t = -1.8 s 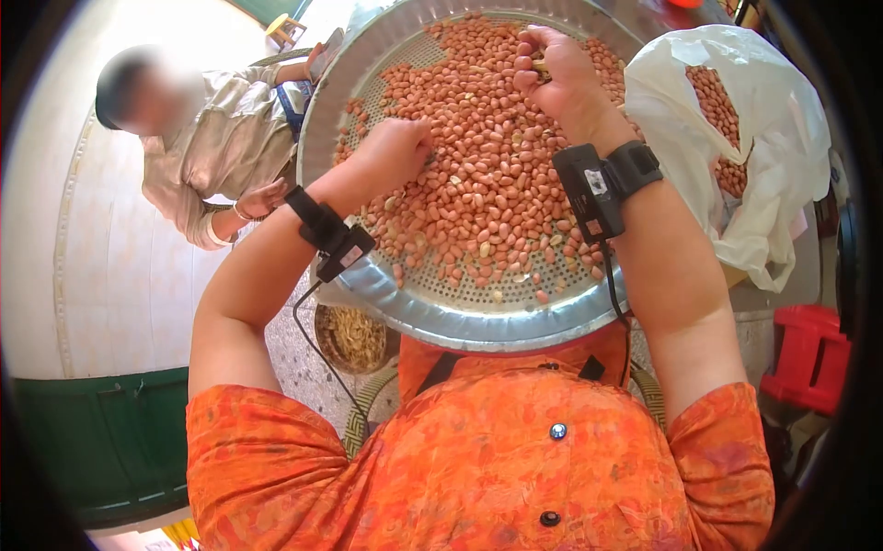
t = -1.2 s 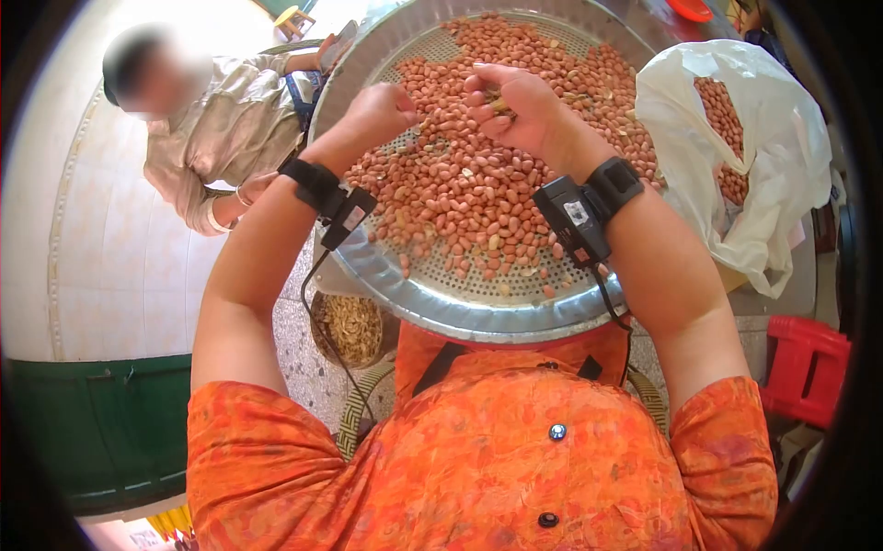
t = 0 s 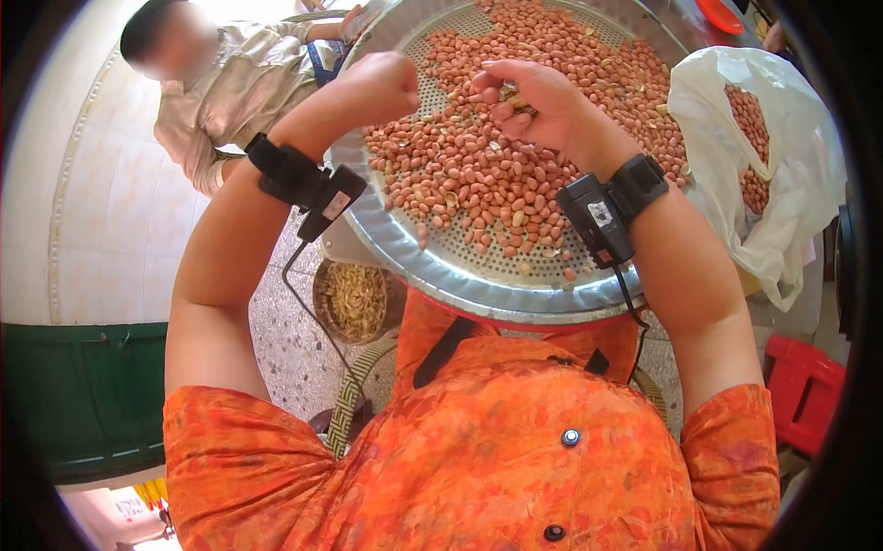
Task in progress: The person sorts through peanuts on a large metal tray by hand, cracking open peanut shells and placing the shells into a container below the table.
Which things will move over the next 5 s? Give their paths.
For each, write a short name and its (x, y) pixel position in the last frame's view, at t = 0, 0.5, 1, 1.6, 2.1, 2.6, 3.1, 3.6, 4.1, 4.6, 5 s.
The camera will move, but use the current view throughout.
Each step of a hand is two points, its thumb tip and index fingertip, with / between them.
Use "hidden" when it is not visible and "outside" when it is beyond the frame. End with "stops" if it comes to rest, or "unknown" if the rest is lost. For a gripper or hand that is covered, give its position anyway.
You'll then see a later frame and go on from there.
handful of peanut shells: (515, 99) (510, 101) (494, 95) (486, 116) (508, 90) (513, 86) (565, 80) (535, 85) (595, 47) (553, 58) (575, 52)
left hand: (417, 92)/(404, 88) (397, 145)/(398, 138) (429, 121)/(424, 116) (436, 113)/(433, 109) (404, 198)/(397, 188) (431, 211)/(433, 198) (551, 254)/(550, 243) (548, 58)/(531, 51) (517, 267)/(523, 258) (514, 39)/(513, 32) (405, 163)/(403, 163)
right hand: (488, 66)/(482, 82) (487, 72)/(479, 82) (476, 61)/(465, 82) (461, 78)/(452, 105) (481, 61)/(472, 77) (490, 62)/(484, 78) (544, 20)/(542, 33) (523, 35)/(522, 56) (576, 3)/(591, 21) (546, 19)/(524, 33) (562, 6)/(562, 33)

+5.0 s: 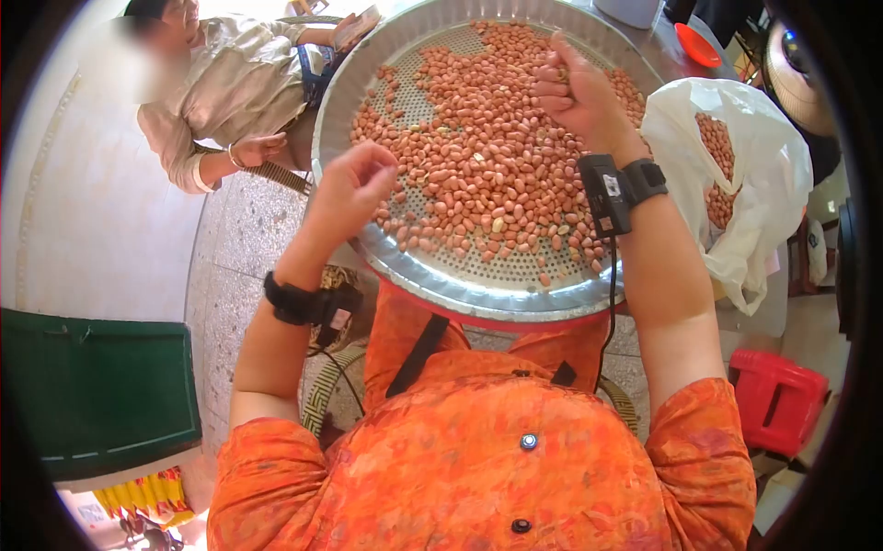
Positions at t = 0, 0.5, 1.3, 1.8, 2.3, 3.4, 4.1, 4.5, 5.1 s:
handful of peanut shells: (563, 76) (543, 85) (512, 101) (466, 134) (428, 146) hidden hidden hidden hidden
pile of shelled peanuts: (486, 149) (486, 149) (486, 149) (486, 149) (486, 149) (486, 149) (486, 149) (549, 154) (533, 138)
left hand: (396, 164)/(393, 165) (399, 178)/(394, 172) (413, 166)/(412, 163) (377, 122)/(404, 129) (391, 125)/(422, 116) (228, 225)/(238, 220) (436, 31)/(424, 40) (541, 23)/(522, 26) (630, 192)/(647, 171)
right hand: (557, 34)/(553, 58) (596, 51)/(596, 62) (523, 57)/(484, 75) (457, 91)/(444, 108) (437, 68)/(415, 93) (561, 55)/(565, 66) (701, 64)/(702, 61) (738, 85)/(742, 87) (732, 75)/(737, 71)

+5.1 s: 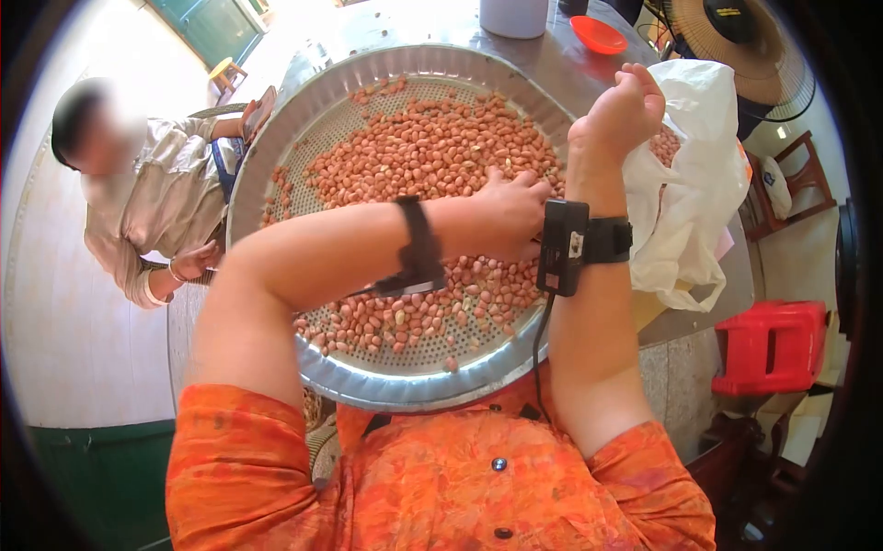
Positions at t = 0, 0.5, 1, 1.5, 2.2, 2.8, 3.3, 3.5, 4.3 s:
pile of shelled peanuts: (428, 207) (432, 228) (443, 242) (425, 240) (415, 237) stops
left hand: (532, 241)/(550, 210) (415, 112)/(409, 105) (563, 172)/(556, 148) (421, 273)/(432, 252) (413, 173)/(416, 167) (365, 217)/(370, 208) (372, 186)/(376, 180) (366, 191)/(367, 185) (352, 157)/(357, 160)
right hand: (627, 72)/(632, 64) (660, 90)/(661, 94) (655, 82)/(654, 77) (618, 74)/(624, 70) (448, 173)/(451, 166) (449, 147)/(452, 141) (415, 173)/(418, 166) (407, 192)/(407, 186) (437, 163)/(457, 154)

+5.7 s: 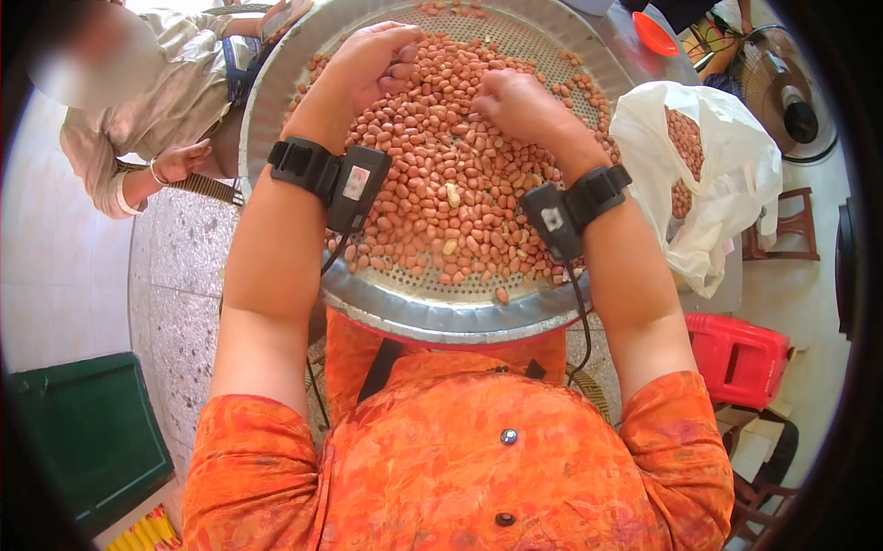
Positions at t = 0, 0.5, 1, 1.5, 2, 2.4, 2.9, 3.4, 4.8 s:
small bunch of peanut shell bits: hidden hidden hidden hidden (512, 100) (542, 75) (536, 77) (470, 103) hidden
left hand: (419, 26)/(423, 33) (429, 138)/(426, 126) (422, 26)/(430, 36) (400, 15)/(413, 29) (455, 81)/(449, 87) (456, 192)/(458, 169) (450, 171)/(447, 158) (468, 73)/(482, 82) (191, 239)/(182, 230)
right hand: (478, 97)/(489, 93) (485, 104)/(485, 98) (462, 140)/(462, 135) (468, 133)/(472, 129) (493, 78)/(498, 88) (527, 47)/(523, 52) (521, 54)/(509, 54) (510, 20)/(495, 37) (483, 97)/(496, 74)

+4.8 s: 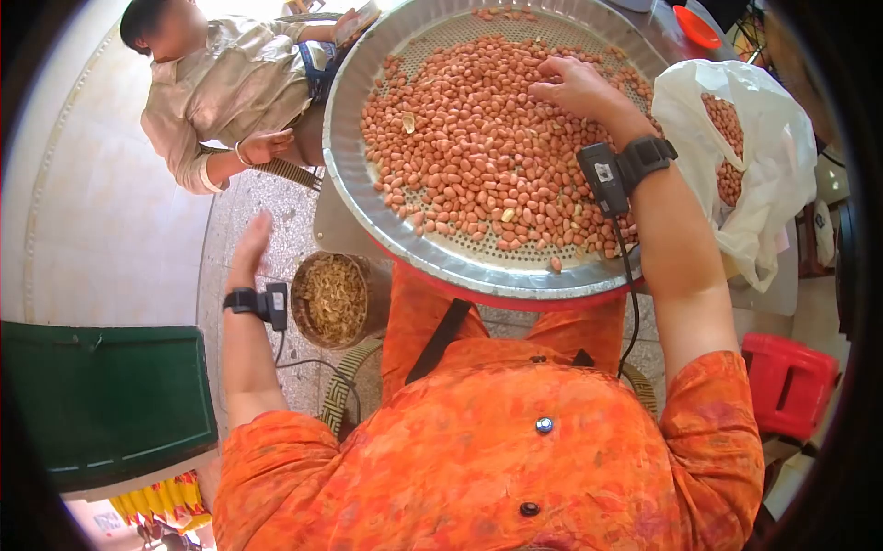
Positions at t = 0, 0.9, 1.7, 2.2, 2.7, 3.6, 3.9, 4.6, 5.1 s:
pale peanut shell piece: (408, 123) (411, 82) (289, 138) hidden hidden hidden hidden hidden hidden
pile of shelled peanuts: (497, 149) (497, 149) (497, 149) (497, 149) (529, 138) (517, 124) stops
left hand: (272, 210)/(263, 204) (413, 69)/(413, 70) (279, 134)/(280, 130) (325, 174)/(335, 164) (509, 186)/(542, 203) (499, 132)/(502, 124) (467, 105)/(464, 96) (500, 118)/(500, 109) (490, 62)/(490, 59)
right hand: (535, 87)/(546, 67) (553, 78)/(543, 78) (557, 82)/(542, 80) (561, 69)/(548, 63) (588, 41)/(583, 33) (535, 131)/(531, 117) (591, 100)/(582, 95) (544, 133)/(543, 125) (554, 53)/(553, 57)

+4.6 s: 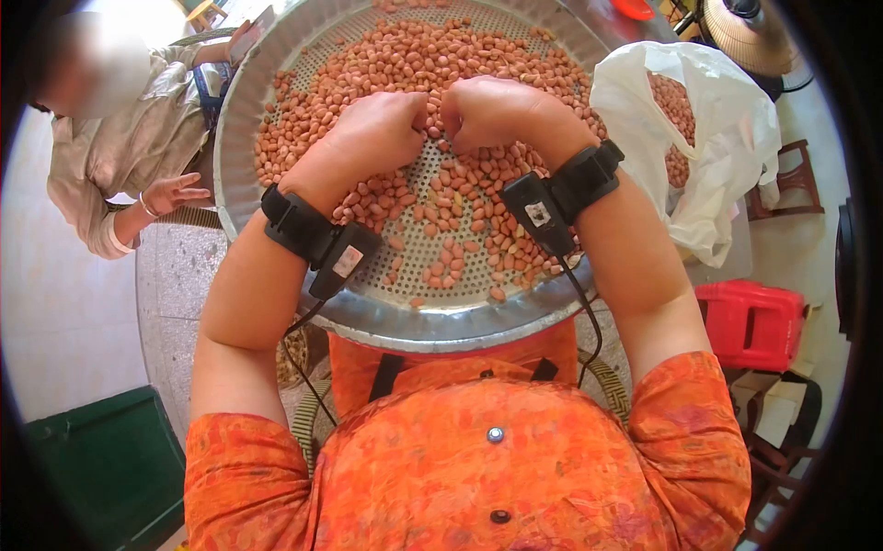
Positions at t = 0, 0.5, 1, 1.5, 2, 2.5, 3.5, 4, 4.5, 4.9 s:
left hand: (412, 132)/(412, 121) (396, 67)/(395, 63) (432, 110)/(438, 97) (378, 75)/(374, 68) (350, 89)/(350, 82) (396, 104)/(392, 100) (352, 70)/(338, 66) (427, 170)/(425, 165) (374, 90)/(364, 77) (344, 94)/(340, 83)
right hand: (467, 144)/(465, 133) (474, 47)/(473, 51) (474, 90)/(476, 82) (484, 89)/(485, 82) (501, 72)/(491, 66) (504, 79)/(502, 77) (429, 52)/(423, 70) (451, 43)/(449, 54) (441, 82)/(446, 84) (448, 102)/(442, 92)

